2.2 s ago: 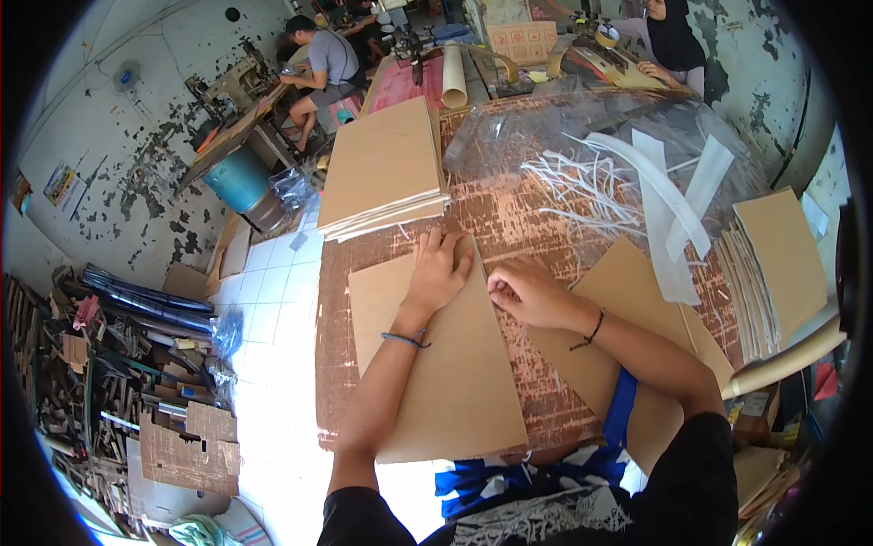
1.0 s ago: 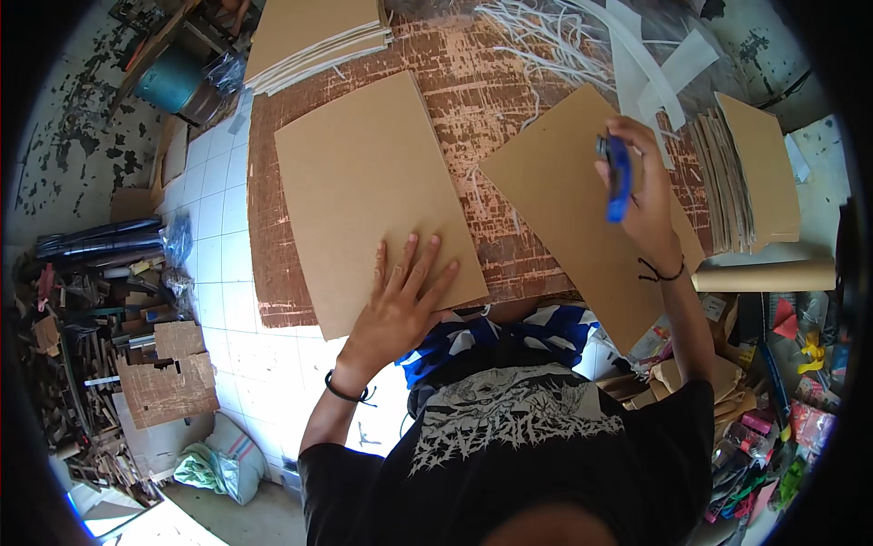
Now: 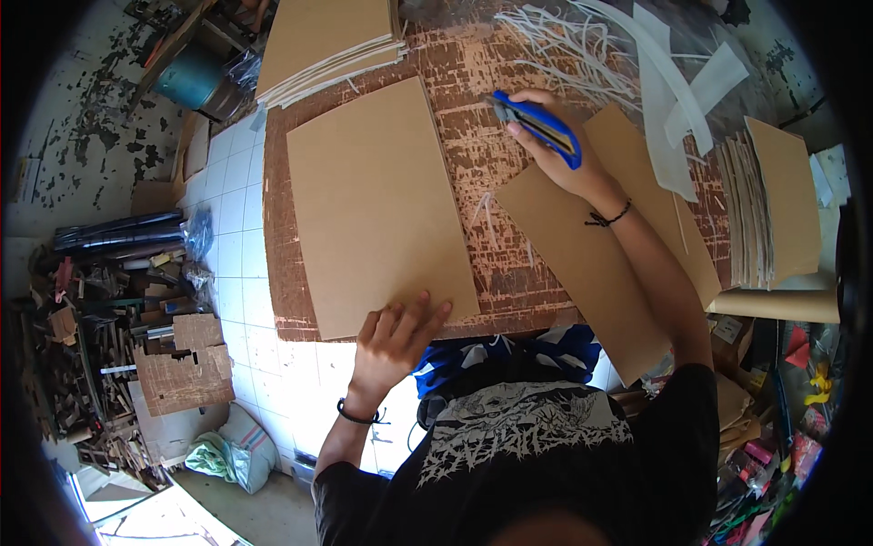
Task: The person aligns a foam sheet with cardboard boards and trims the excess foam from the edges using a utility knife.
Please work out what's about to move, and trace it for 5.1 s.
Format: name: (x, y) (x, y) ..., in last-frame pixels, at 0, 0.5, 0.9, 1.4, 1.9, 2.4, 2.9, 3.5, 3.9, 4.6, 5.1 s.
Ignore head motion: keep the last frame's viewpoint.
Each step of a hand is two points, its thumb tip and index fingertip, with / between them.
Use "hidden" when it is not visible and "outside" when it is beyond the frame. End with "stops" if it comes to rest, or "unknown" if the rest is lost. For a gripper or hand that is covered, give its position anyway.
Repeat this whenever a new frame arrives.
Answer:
brown cardboard board with foam layer: (378, 207) (368, 208) (369, 210) (359, 222) (391, 224) (391, 226) (379, 229) (383, 224) (386, 220) (389, 224) (387, 236)
blue utility knife: (537, 127) (522, 168) (498, 201) (572, 103) (571, 110) (571, 109) (568, 111) (567, 116) (561, 114) (462, 150) (426, 120)
left hand: (416, 328)/(445, 303) (411, 338)/(426, 318) (403, 333)/(424, 320) (397, 349)/(412, 332) (461, 334)/(467, 320) (360, 348)/(392, 315) (392, 351)/(398, 314) (395, 287)/(384, 259) (367, 108)/(363, 100) (389, 109)/(369, 96) (390, 113)/(383, 107)
right hand: (512, 126)/(515, 102) (504, 178)/(493, 161) (493, 204)/(472, 196) (564, 91)/(568, 66) (552, 109)/(552, 82) (553, 115)/(548, 86) (552, 113)/(548, 86) (552, 115)/(547, 87) (552, 105)/(554, 88) (504, 137)/(499, 106) (425, 100)/(424, 88)

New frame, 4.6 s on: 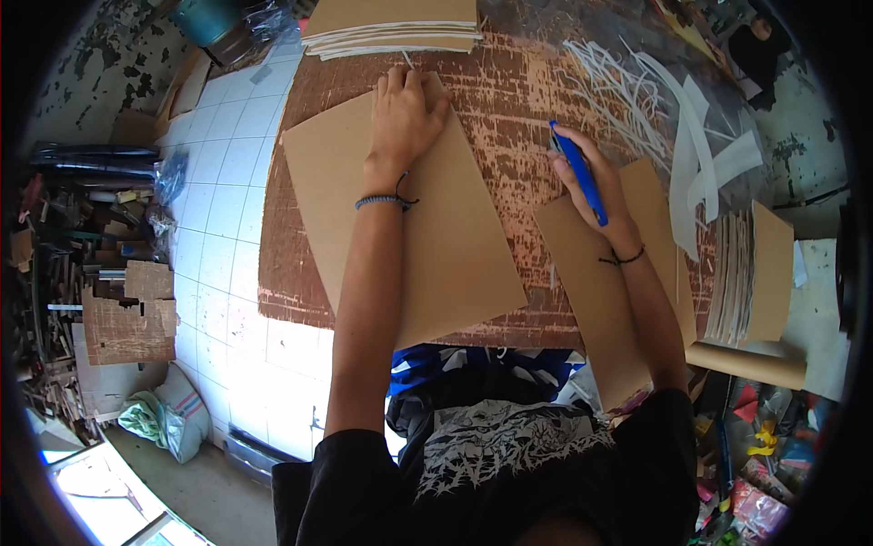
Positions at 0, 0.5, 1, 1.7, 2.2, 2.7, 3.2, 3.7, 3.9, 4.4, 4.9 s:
blue utility knife: (578, 172) (530, 120) (508, 111) (493, 114) (511, 141) (522, 188) (535, 235) (546, 291) (548, 315) (573, 306) (514, 112)
left hand: (440, 95)/(424, 75) (441, 99)/(435, 91) (441, 99)/(438, 93) (446, 99)/(442, 92) (447, 99)/(443, 90) (445, 97)/(438, 88) (448, 94)/(432, 86) (447, 92)/(435, 83) (445, 91)/(431, 79) (441, 99)/(439, 87) (436, 99)/(438, 91)
right hand: (554, 161)/(556, 129) (498, 101)/(494, 88) (476, 93)/(475, 83) (463, 100)/(471, 86) (478, 124)/(481, 111) (491, 166)/(495, 148) (505, 206)/(511, 187) (519, 260)/(519, 238) (522, 289)/(529, 262) (545, 275)/(551, 245) (484, 91)/(481, 82)

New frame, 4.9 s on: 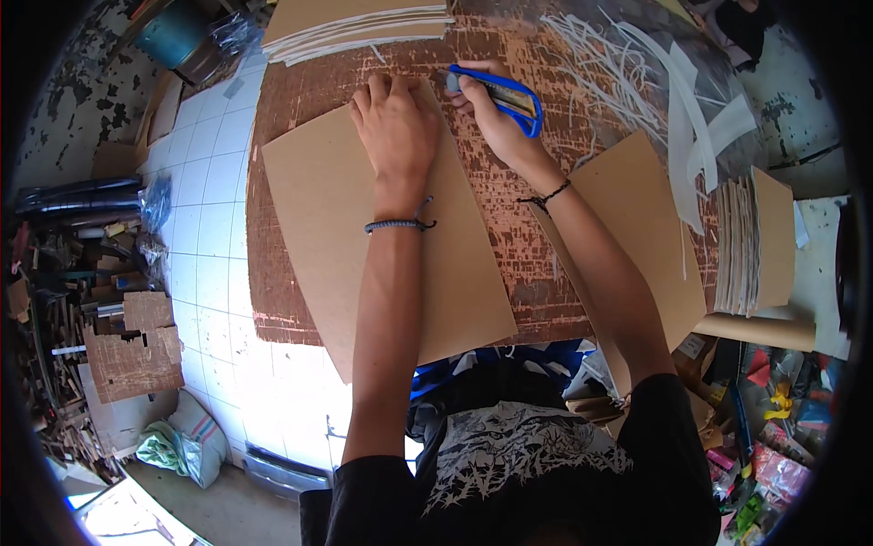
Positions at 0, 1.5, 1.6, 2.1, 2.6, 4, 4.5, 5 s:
blue utility knife: (495, 96) (515, 164) (520, 177) (539, 251) (560, 320) (486, 92) (527, 187) (612, 239)
right hand: (460, 77)/(456, 67) (478, 144)/(476, 130) (482, 154)/(481, 141) (502, 223)/(507, 201) (530, 295)/(534, 268) (453, 76)/(450, 64) (488, 170)/(487, 152) (571, 207)/(573, 178)

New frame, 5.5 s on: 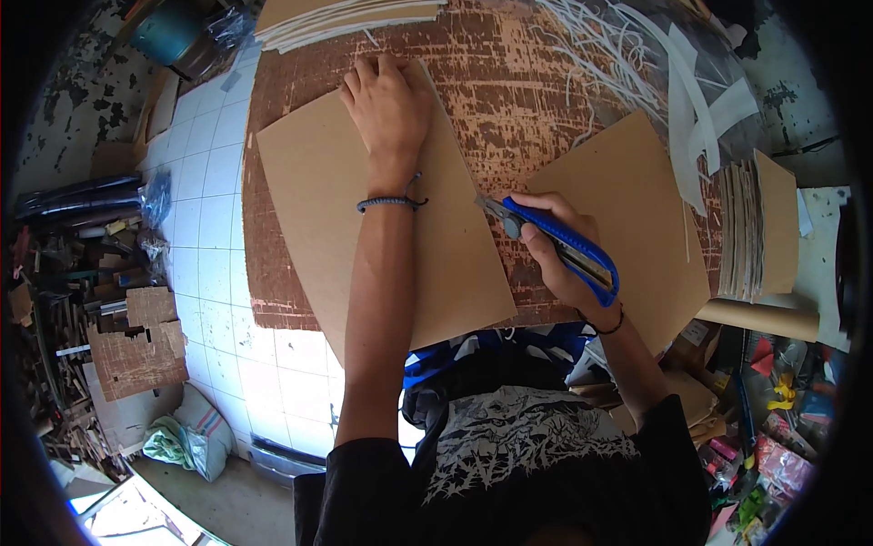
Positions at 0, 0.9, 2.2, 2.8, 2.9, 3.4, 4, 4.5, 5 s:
brown cardboard board with foam layer: (385, 210) (386, 208) (384, 208) (387, 208) (387, 206) (381, 196) (385, 191) (377, 191) (377, 197)
blue utility knife: (561, 246) (557, 252) (526, 121) (480, 77) (489, 85) (565, 121) (570, 106) stops
left hand: (402, 71)/(398, 64) (404, 71)/(402, 61) (400, 70)/(395, 61) (405, 75)/(397, 63) (405, 72)/(398, 61) (395, 41)/(392, 29) (411, 13)/(406, 3) (384, 32)/(379, 31) (381, 37)/(378, 37)
right hand: (521, 225)/(515, 199) (525, 231)/(524, 200) (487, 105)/(486, 82) (444, 70)/(445, 52) (456, 74)/(455, 57) (566, 113)/(545, 86) (467, 95)/(437, 99) (474, 122)/(463, 118) (460, 150)/(457, 140)

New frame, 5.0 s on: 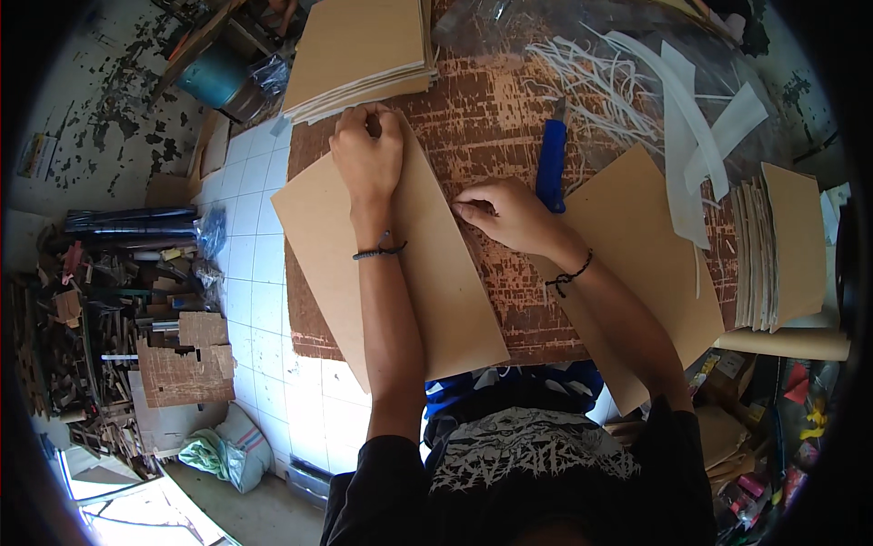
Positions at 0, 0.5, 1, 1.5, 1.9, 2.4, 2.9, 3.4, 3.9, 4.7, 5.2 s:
left hand: (383, 114)/(382, 112) (380, 114)/(380, 114) (376, 114)/(375, 112) (361, 116)/(359, 114) (351, 122)/(349, 121) (349, 121)/(346, 121) (351, 123)/(350, 122) (353, 123)/(351, 123) (354, 124)/(353, 122) (356, 123)/(356, 121) (361, 126)/(360, 124)
right hand: (458, 210)/(457, 200) (460, 218)/(461, 209) (469, 240)/(467, 233) (474, 262)/(475, 254) (472, 269)/(470, 257) (479, 266)/(479, 260) (472, 265)/(472, 251) (478, 266)/(477, 255) (467, 246)/(470, 241) (477, 263)/(478, 255) (475, 237)/(480, 230)

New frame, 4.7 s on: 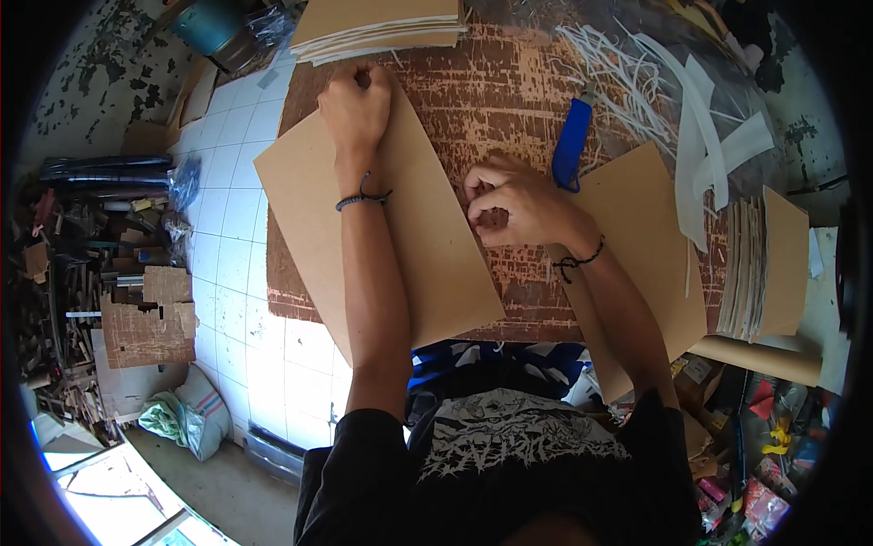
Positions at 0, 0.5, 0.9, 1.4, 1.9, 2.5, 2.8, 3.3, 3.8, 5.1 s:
brown cardboard board with foam layer: (378, 212) (380, 213) (383, 215) (376, 210) (381, 217) (375, 240) (355, 256) (371, 264) (388, 239) (380, 229)
thin white foam strip: hidden hidden (466, 189) (473, 196) (482, 189) (497, 180) (497, 178) (497, 174) stops
left hand: (372, 69)/(370, 69) (375, 74)/(372, 73) (393, 89)/(383, 86) (389, 86)/(378, 84) (328, 192)/(312, 163) (332, 355)/(345, 344) (362, 373)/(342, 356) (416, 388)/(357, 346) (358, 355)/(354, 335) (270, 181)/(280, 177)
right hand: (481, 233)/(483, 225) (482, 205)/(489, 198) (466, 198)/(466, 179) (473, 197)/(461, 195) (480, 165)/(469, 161) (559, 113)/(549, 98) (486, 167)/(473, 141) (516, 144)/(497, 128) (538, 204)/(524, 189) (500, 319)/(489, 293)

